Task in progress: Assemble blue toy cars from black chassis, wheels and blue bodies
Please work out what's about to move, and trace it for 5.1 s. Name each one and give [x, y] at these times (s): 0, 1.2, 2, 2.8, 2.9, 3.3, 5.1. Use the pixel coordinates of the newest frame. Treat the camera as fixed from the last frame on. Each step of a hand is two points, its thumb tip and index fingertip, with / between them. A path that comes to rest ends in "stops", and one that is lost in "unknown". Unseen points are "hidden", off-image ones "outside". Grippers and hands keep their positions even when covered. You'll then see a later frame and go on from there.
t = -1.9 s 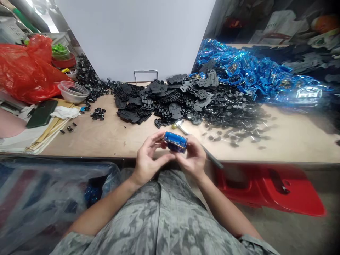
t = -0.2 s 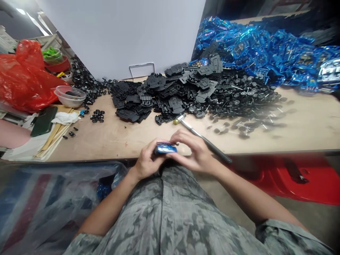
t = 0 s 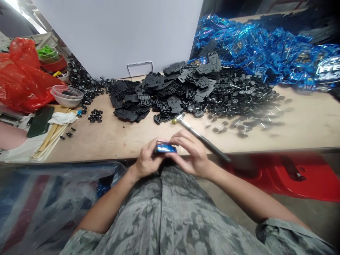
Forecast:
assembled blue toy car: [166, 149] [158, 131] [144, 142] [155, 118] [151, 130] [143, 146] [93, 113]
left hand: [167, 154]/[169, 144] [147, 147]/[145, 114] [99, 122]/[119, 101] [108, 173]/[120, 139] [90, 166]/[99, 140] [84, 138]/[90, 115] unknown
right hand: [168, 153]/[168, 147] [169, 154]/[162, 150] [149, 187]/[137, 186] [166, 140]/[166, 140] [166, 142]/[165, 143] [147, 174]/[143, 177] [150, 163]/[151, 157]

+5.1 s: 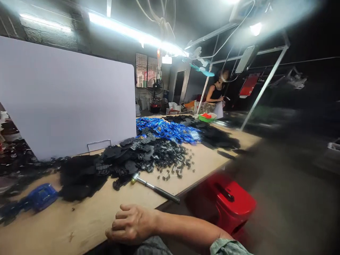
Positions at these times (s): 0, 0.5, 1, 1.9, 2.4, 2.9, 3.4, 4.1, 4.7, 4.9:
assembled blue toy car: [42, 197] [42, 197] [44, 187] hidden hidden hidden hidden hidden hidden hidden
black car chassis: hidden hidden hidden [71, 187] outside outside outside [80, 220] [93, 216] [103, 214]
axle with black wheels: hidden hidden hidden hidden hidden hidden [86, 226] [115, 203] [123, 202] [114, 203]
right hand: [111, 240]/[111, 232] [126, 244]/[116, 250] [135, 229]/[125, 233] [80, 180]/[81, 179] unknown

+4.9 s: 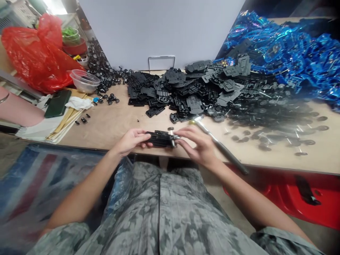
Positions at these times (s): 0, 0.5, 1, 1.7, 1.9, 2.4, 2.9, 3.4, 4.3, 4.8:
black car chassis: [159, 139] [159, 141] [158, 141] [158, 138] [155, 139] [159, 140] [168, 127] [191, 141] [170, 135] hidden
axle with black wheels: [172, 138] [160, 139] [158, 138] hidden hidden hidden [163, 137] [186, 151] [165, 144] hidden
left hand: [152, 136]/[153, 136] [160, 139]/[160, 139] [160, 138]/[158, 139] [160, 139]/[156, 138] [157, 138]/[155, 138] [159, 138]/[158, 138] [166, 132]/[170, 127] [195, 142]/[199, 132] [176, 125]/[175, 124] unknown
right hand: [177, 140]/[172, 135] [163, 140]/[160, 139] [161, 140]/[158, 140] [156, 144]/[166, 140] [153, 142]/[164, 141] [161, 141]/[160, 140] [229, 127]/[227, 130] [225, 136]/[222, 131] [277, 88]/[268, 85] [281, 52]/[284, 49]

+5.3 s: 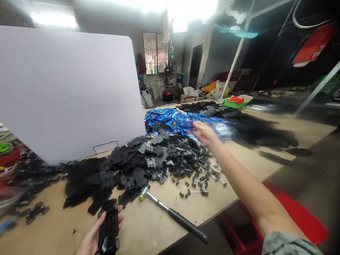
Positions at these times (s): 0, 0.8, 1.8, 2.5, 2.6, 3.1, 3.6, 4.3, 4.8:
shiny blue car body: [185, 125] [126, 240] outside outside outside outside outside outside outside
right hand: [190, 122]/[191, 126] [144, 250]/[132, 248] outside outside outside outside outside outside outside

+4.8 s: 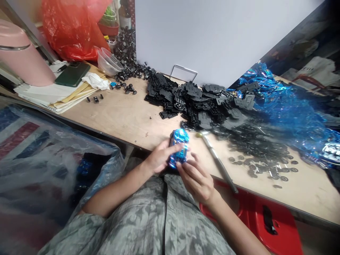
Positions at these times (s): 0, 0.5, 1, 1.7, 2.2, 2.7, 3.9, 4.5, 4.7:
shiny blue car body: [179, 147] [179, 148] [181, 149] [180, 148] [181, 147] [198, 142] [201, 142] [178, 149] [178, 149]
left hand: [185, 143]/[186, 140] [189, 149]/[189, 144] [188, 147]/[188, 143] [172, 132]/[191, 141] [172, 137]/[190, 141] [165, 135]/[182, 136] [160, 133]/[176, 134] [167, 137]/[186, 142] [167, 137]/[185, 140]
right hand: [182, 171]/[176, 165] [182, 173]/[175, 169] [184, 173]/[176, 169] [185, 166]/[181, 160] [187, 168]/[182, 161] [202, 160]/[201, 154] [196, 161]/[195, 155] [181, 171]/[176, 169] [179, 170]/[174, 169]

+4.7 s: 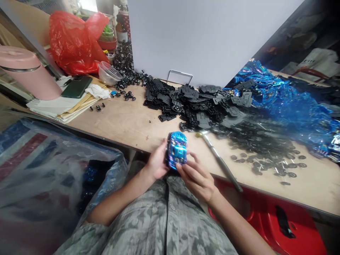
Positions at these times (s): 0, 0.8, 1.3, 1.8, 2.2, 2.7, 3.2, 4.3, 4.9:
black car chassis: [169, 151] hidden hidden hidden hidden hidden hidden [175, 144] [179, 140]
shiny blue car body: [177, 150] [177, 149] [179, 148] [179, 153] [181, 154] [181, 153] [180, 153] [185, 139] [193, 137]
left hand: [166, 139]/[185, 141] [185, 151]/[185, 145] [179, 156]/[182, 146] [182, 158]/[183, 150] [182, 156]/[181, 152] [182, 156]/[181, 152] [183, 155]/[182, 152] [177, 129]/[189, 133] [173, 132]/[188, 131]
right hand: [180, 171]/[174, 169] [179, 172]/[173, 166] [183, 153]/[186, 144] [184, 161]/[182, 150] [185, 162]/[183, 152] [186, 162]/[185, 152] [188, 160]/[184, 152] [180, 160]/[193, 131] [197, 158]/[195, 146]

